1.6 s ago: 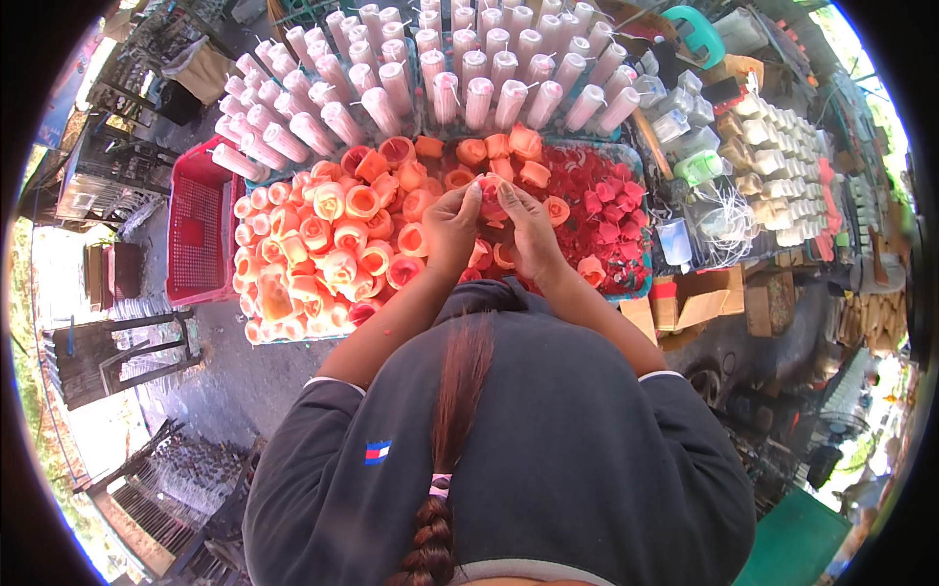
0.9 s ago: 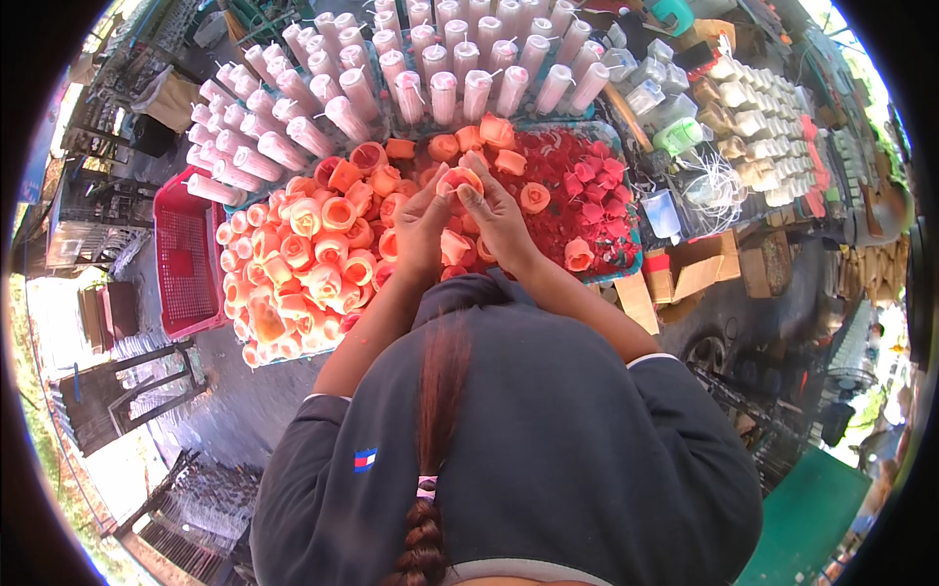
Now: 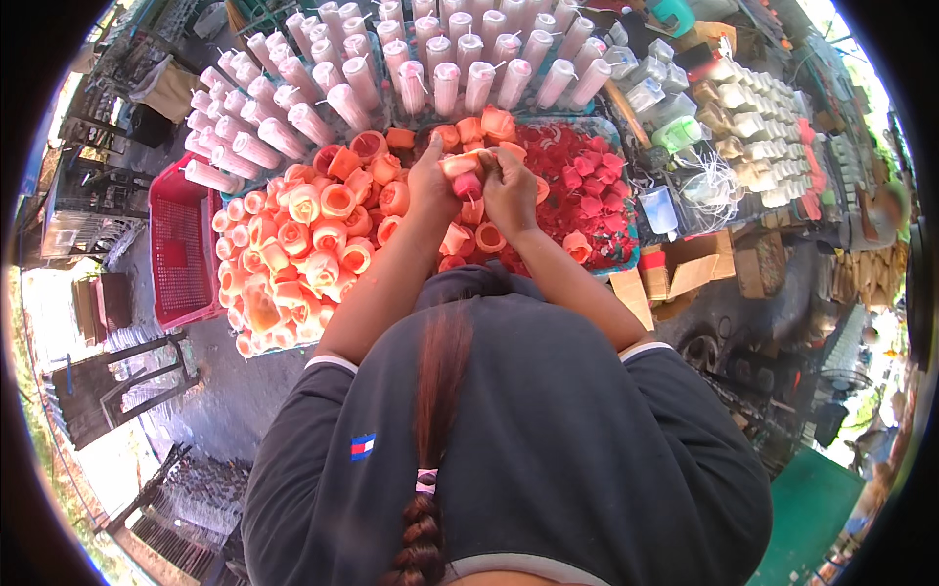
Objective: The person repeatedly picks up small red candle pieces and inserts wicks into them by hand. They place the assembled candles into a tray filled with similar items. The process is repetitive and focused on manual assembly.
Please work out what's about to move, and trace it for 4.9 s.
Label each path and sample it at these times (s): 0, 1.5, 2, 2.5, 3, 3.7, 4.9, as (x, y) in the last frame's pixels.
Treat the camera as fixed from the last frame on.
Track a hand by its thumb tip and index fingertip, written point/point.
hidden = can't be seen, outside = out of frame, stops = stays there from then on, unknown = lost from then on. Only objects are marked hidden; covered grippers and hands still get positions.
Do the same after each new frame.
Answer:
orange silicone rose mold: (461, 166) (459, 188) (463, 197) (458, 185) (411, 129) hidden hidden
small red rose candle: (467, 186) hidden hidden (469, 206) (559, 211) hidden hidden
orange silicone rose mold: hidden hidden hidden hidden hidden (450, 238) (447, 219)
left hand: (433, 135)/(460, 143) (464, 168)/(464, 175) (474, 185)/(458, 191) (452, 144)/(450, 155) (399, 97)/(401, 115) (443, 157)/(436, 152) (385, 195)/(383, 191)
right hand: (483, 157)/(481, 156) (438, 223)/(432, 212) (436, 217)/(441, 223) (452, 215)/(461, 219) (537, 218)/(555, 217) (463, 239)/(456, 215) (451, 237)/(448, 215)

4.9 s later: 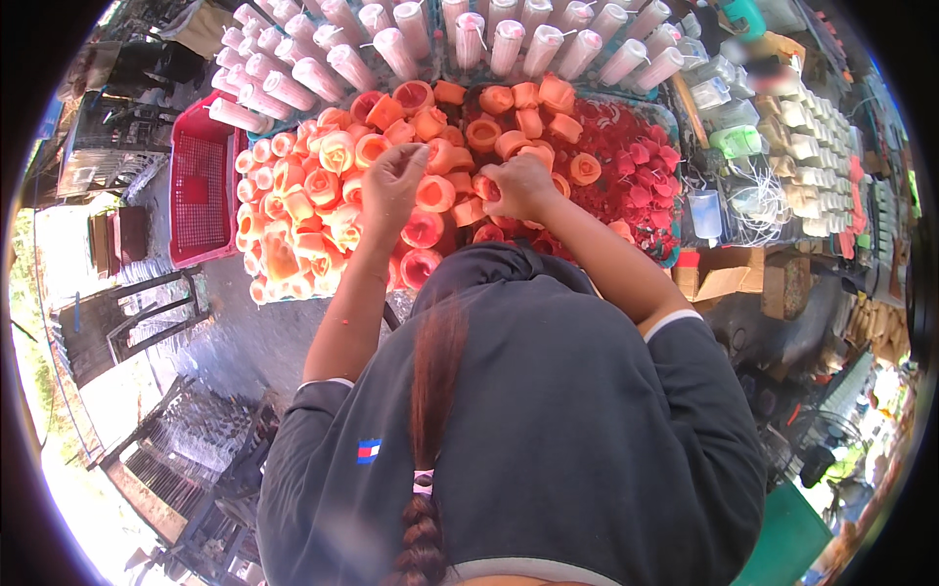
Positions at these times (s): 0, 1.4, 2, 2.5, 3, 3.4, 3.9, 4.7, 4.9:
orange silicone rose mold: (489, 185) (509, 143) (505, 138) (520, 155) (512, 147) (518, 129) (533, 125) (503, 151) (520, 144)
small red rose candle: hidden (520, 161) (517, 144) (524, 160) (510, 149) (518, 128) (545, 128) (502, 149) (520, 143)
left hand: (427, 152)/(425, 148) (508, 135)/(499, 120) (525, 143)/(509, 133) (524, 155)/(521, 152) (504, 118)/(500, 116) (529, 136)/(521, 122) (534, 138)/(511, 123) (482, 119)/(492, 132) (505, 142)/(503, 134)
right hand: (490, 204)/(491, 180) (543, 123)/(506, 119) (536, 128)/(514, 125) (542, 131)/(520, 144) (523, 136)/(514, 124) (547, 121)/(528, 121) (564, 120)/(546, 126) (519, 135)/(506, 140) (535, 126)/(518, 136)

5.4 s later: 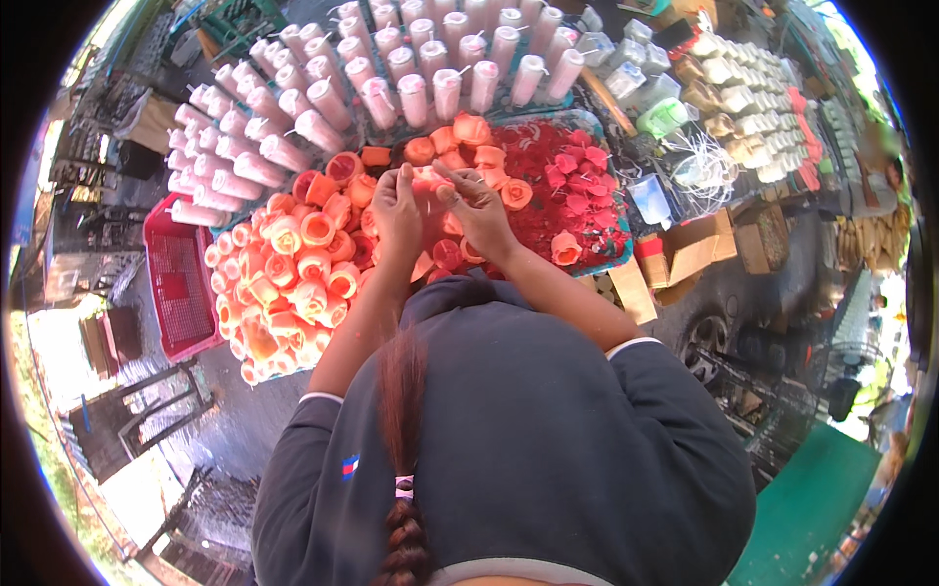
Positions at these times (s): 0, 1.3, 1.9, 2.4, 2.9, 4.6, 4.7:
orange silicone rose mold: (428, 186) (460, 181) (458, 179) (438, 190) (450, 197) hidden hidden
small red rose candle: (428, 195) (460, 181) (474, 185) (463, 207) (465, 233) hidden hidden
left hand: (404, 168)/(418, 178) (434, 179)/(447, 172) (422, 167)/(449, 160) (450, 188)/(442, 182) (426, 177)/(432, 177) (413, 226)/(412, 228) (418, 226)/(418, 227)
right hand: (439, 191)/(436, 167) (473, 166)/(468, 171) (472, 157)/(464, 166) (462, 171)/(452, 212) (444, 260)/(438, 240) (445, 229)/(450, 204) (444, 229)/(448, 200)

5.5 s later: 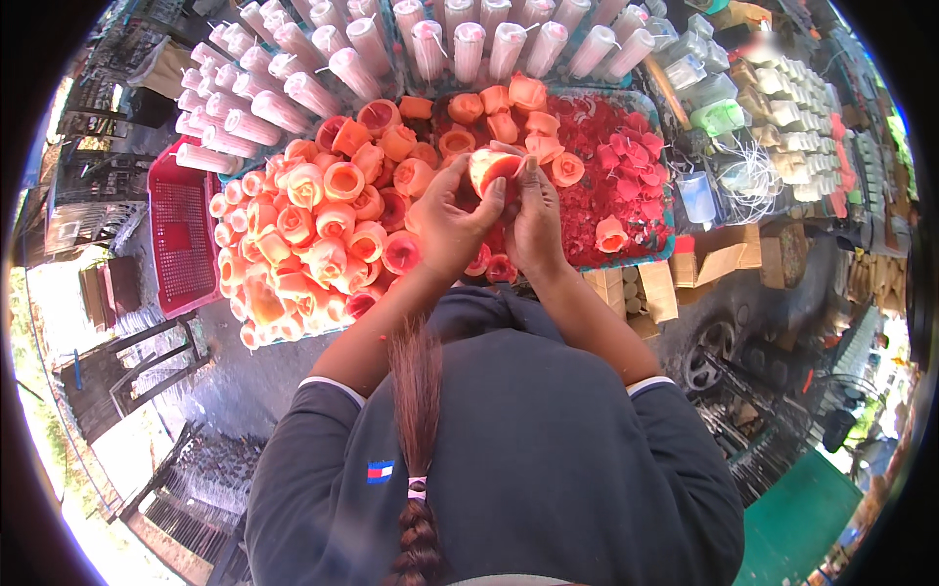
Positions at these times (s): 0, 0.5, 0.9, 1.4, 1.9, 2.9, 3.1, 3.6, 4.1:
orange silicone rose mold: (496, 171) (477, 167) (486, 190) (466, 182) (474, 169) (483, 177) (464, 174) (466, 191) (483, 163)
small red rose candle: (502, 177) (477, 172) (486, 191) (467, 187) (475, 174) (489, 187) (459, 180) (472, 175) (483, 170)
left hand: (497, 182)/(484, 151) (473, 164)/(477, 160) (487, 185)/(488, 184) (488, 189)/(461, 177) (481, 167)/(464, 157) (496, 199)/(482, 172) (469, 180)/(464, 152) (442, 141)/(467, 156) (495, 172)/(486, 156)
right hand: (533, 157)/(495, 146) (500, 155)/(480, 145) (493, 166)/(471, 159) (498, 169)/(470, 160) (506, 167)/(483, 143) (507, 154)/(486, 156) (502, 158)/(483, 140) (468, 191)/(466, 167) (503, 159)/(491, 137)

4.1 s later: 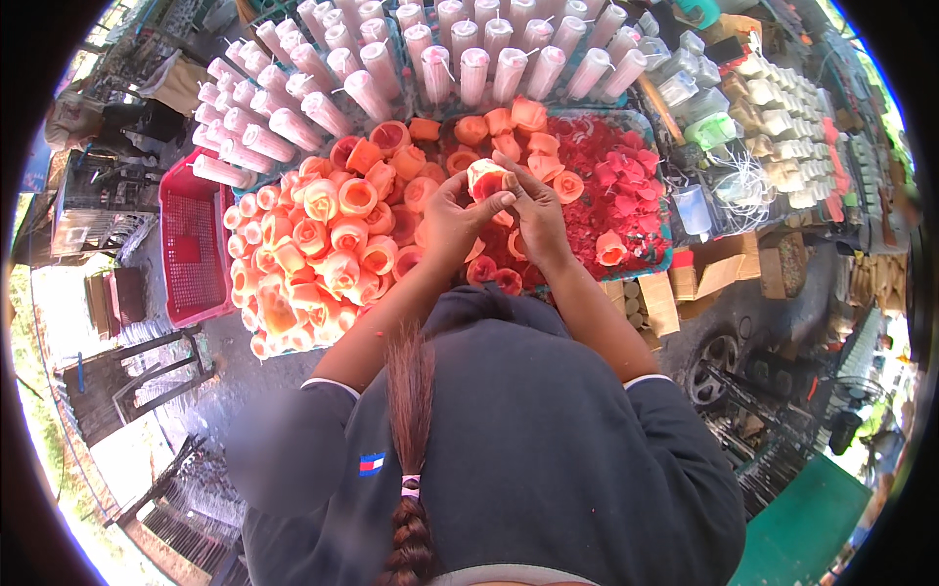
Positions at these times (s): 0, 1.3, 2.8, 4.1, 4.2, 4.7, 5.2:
orange silicone rose mold: (489, 182) (498, 196) (491, 201) (428, 97) (420, 107) (470, 159) (461, 156)
small red rose candle: (489, 188) (504, 195) (511, 223) (502, 242) (544, 203) hidden hidden
left hand: (500, 189)/(491, 175) (511, 212)/(492, 207) (496, 192)/(490, 195) (405, 71)/(423, 75) (420, 82)/(421, 87) (487, 175)/(470, 146) (462, 158)/(451, 142)
right hand: (507, 177)/(496, 157) (515, 169)/(489, 182) (507, 187)/(487, 201) (486, 252)/(487, 244) (523, 206)/(531, 202) (617, 185)/(636, 161) (513, 293)/(509, 267)

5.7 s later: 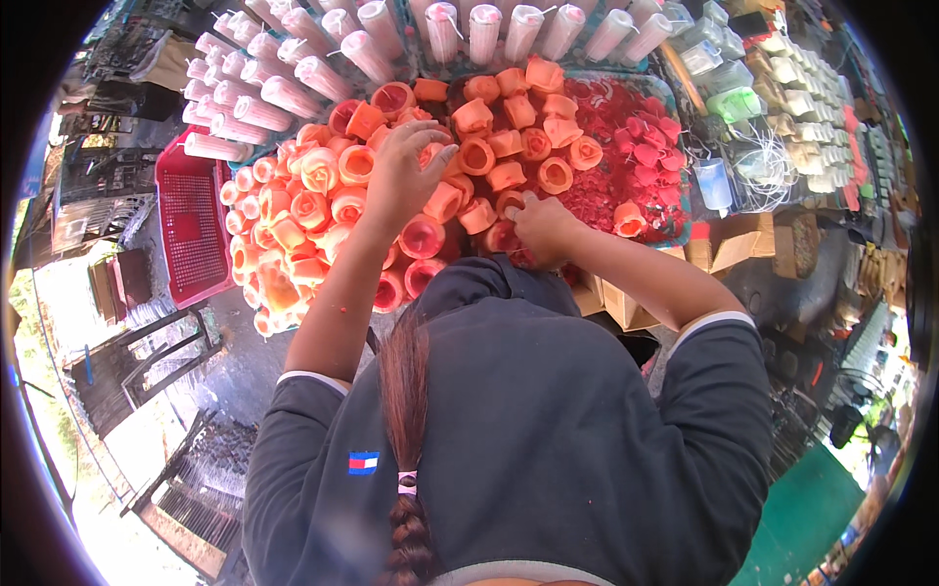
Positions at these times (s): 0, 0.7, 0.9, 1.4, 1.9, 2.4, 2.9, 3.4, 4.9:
orange silicone rose mold: (514, 220) (503, 158) (509, 155) (514, 161) (508, 148) (479, 138) (498, 161) (504, 162) (491, 161)
small red rose candle: (515, 221) (507, 163) (518, 159) (526, 166) (513, 153) (478, 151) (504, 187) (512, 191) (505, 199)
left hand: (450, 149)/(442, 137) (508, 165)/(490, 139) (513, 166)/(495, 139) (501, 160)/(490, 135) (499, 149)/(498, 118) (447, 117)/(472, 112) (468, 134)/(498, 141) (507, 164)/(499, 154) (468, 106)/(473, 113)
right hand: (533, 259)/(527, 226) (528, 148)/(504, 134) (537, 143)/(504, 130) (547, 132)/(508, 131) (542, 129)/(509, 113) (506, 137)/(502, 122) (511, 136)/(493, 150) (525, 153)/(494, 176) (502, 199)/(493, 217)

